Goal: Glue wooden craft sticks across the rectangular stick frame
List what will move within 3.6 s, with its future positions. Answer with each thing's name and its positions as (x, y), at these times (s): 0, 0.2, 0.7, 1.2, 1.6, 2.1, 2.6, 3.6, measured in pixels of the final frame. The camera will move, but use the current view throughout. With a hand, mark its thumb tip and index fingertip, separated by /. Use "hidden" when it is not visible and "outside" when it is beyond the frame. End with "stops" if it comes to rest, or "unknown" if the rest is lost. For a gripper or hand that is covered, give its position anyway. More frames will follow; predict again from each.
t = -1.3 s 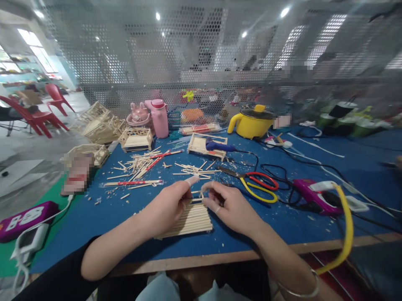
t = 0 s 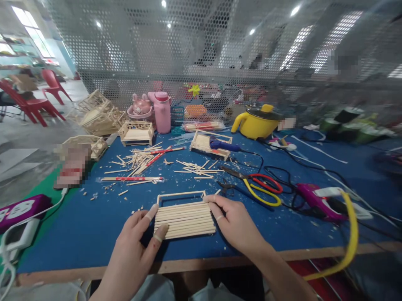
rectangular wooden stick frame with slats: (185, 217) (184, 218) (180, 217) (177, 215) stops
left hand: (161, 226)/(155, 206) (161, 228)/(155, 207) (163, 223)/(158, 204) (159, 222)/(149, 194) (189, 223)/(193, 203) (198, 226)/(193, 203) (195, 224)/(193, 203) (161, 223)/(165, 190)
right hand: (212, 203)/(200, 200) (212, 207)/(201, 201) (209, 206)/(201, 200) (202, 205)/(197, 201) (204, 206)/(196, 199) (225, 225)/(216, 203) (201, 226)/(205, 195) (198, 220)/(196, 198)

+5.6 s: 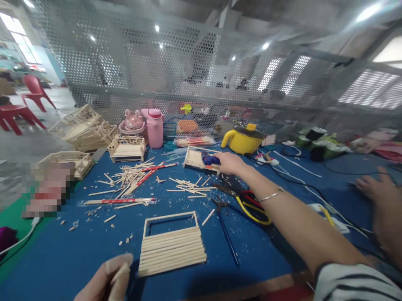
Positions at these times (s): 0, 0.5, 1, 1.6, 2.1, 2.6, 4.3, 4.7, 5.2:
blue hot glue gun: (212, 160) (211, 157) (176, 207) (169, 210) (194, 200) (224, 205) (212, 159) stops
scissors with red and yellow handles: (244, 201) (244, 201) (244, 201) (244, 201) (244, 201) (244, 201) (231, 194) stops
short wooden craft stick: hidden (147, 275) (153, 273) (154, 274) (152, 274) (142, 277) hidden (182, 263) (180, 255)
right hand: (212, 161)/(212, 156) (209, 164)/(212, 171) (174, 211)/(171, 207) (170, 218)/(162, 214) (196, 208)/(189, 206) (229, 214)/(224, 214) (250, 209)/(231, 197) (203, 260)/(191, 248) (197, 253)/(192, 255)

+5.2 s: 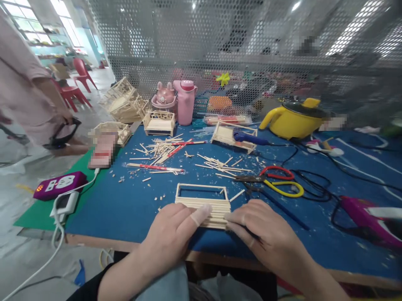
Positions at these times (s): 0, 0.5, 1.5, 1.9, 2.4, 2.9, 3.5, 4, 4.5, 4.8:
short wooden craft stick: (212, 220) (202, 197) hidden hidden hidden hidden hidden hidden hidden hidden
left hand: (194, 222)/(209, 207) (173, 209)/(167, 188) (208, 216)/(214, 203) (207, 217)/(213, 203) (171, 209)/(162, 186) (175, 209)/(175, 195) (174, 213)/(176, 196) (174, 212)/(176, 196) (175, 207)/(157, 185) (179, 210)/(181, 211)
right hand: (230, 222)/(224, 223) (229, 197)/(225, 200) (234, 198)/(222, 196) (237, 216)/(228, 196) (232, 214)/(232, 192) (228, 213)/(226, 196) (229, 216)/(226, 198) (228, 218)/(225, 197) (228, 214)/(226, 194) (228, 213)/(227, 194)

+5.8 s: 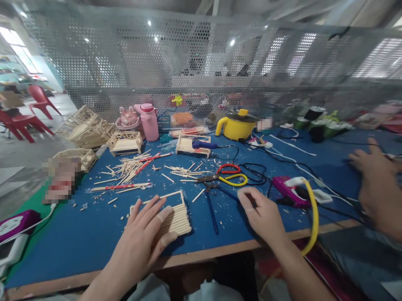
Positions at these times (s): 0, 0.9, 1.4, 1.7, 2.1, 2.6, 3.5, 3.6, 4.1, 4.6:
rectangular wooden stick frame with slats: (161, 218) (159, 214) (159, 214) (159, 214) (159, 214) (159, 214) (163, 211) (164, 211) stops
scissors with red and yellow handles: (224, 176) (223, 174) (225, 174) (243, 188) (230, 171) (240, 175) stops
short wooden stick offcut: (199, 196) (199, 196) (199, 196) (199, 196) (199, 196) (199, 196) (199, 196) (199, 196) (193, 190) (192, 185)
left hand: (168, 233)/(172, 210) (127, 228)/(129, 227) (125, 228)/(125, 227) (123, 230)/(122, 228) (118, 225)/(119, 223) (110, 221)/(109, 221) (144, 227)/(136, 202) (145, 225)/(140, 202) (144, 227)/(134, 205) (180, 231)/(176, 201)
right hand: (241, 193)/(238, 198) (238, 180)/(225, 171) (234, 178)/(223, 166) (246, 189)/(242, 180) (225, 176)/(225, 167) (192, 206)/(186, 197) (182, 225)/(190, 194) (185, 225)/(192, 195) (209, 202)/(197, 183) (207, 212)/(206, 192)

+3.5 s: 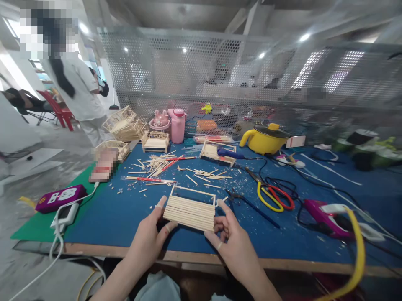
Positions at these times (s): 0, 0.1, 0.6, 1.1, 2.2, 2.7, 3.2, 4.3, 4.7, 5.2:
short wooden stick offcut: (225, 199) (225, 199) (218, 196) (217, 191) stops
pair of chopsticks in a red and clear wrapper: (151, 180) (151, 180) (151, 180) (151, 180) (153, 180) (192, 191) (160, 240) hidden hidden hidden
long wooden chopstick: hidden hidden hidden hidden hidden hidden hidden (201, 230) (193, 227) (174, 165)
long wooden chopstick: hidden hidden hidden hidden hidden hidden hidden (203, 228) (195, 226) (199, 162)
left hand: (173, 220)/(165, 196) (173, 219)/(168, 197) (171, 221)/(163, 199) (206, 232)/(204, 202) (149, 175)/(147, 168) (161, 186)/(167, 186) (191, 287)/(207, 264) (119, 257)/(117, 231) (203, 219)/(204, 219) (178, 155)/(176, 156)
right hand: (208, 227)/(216, 199) (210, 228)/(218, 200) (234, 211)/(222, 190) (235, 220)/(236, 200) (240, 230)/(236, 216) (214, 208)/(230, 171) (222, 286)/(210, 248) (215, 258)/(205, 283) (211, 257)/(213, 276) (214, 173)/(215, 183)

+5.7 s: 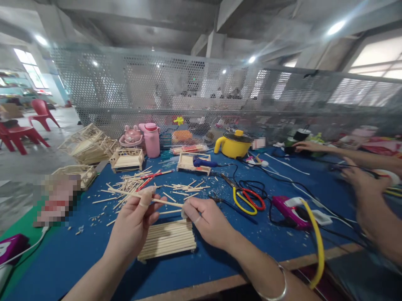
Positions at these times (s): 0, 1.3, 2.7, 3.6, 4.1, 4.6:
long wooden chopstick: (148, 199) (187, 229) (181, 204) hidden hidden hidden
left hand: (155, 189)/(154, 191) (151, 254)/(151, 246) (126, 237)/(125, 221) (157, 249)/(141, 221) (157, 247)/(142, 220) (158, 244)/(141, 213)
right hand: (183, 203)/(187, 219) (192, 224)/(188, 220) (195, 212)/(190, 213) (188, 214)/(178, 217) (187, 214)/(179, 222) (186, 214)/(181, 223)

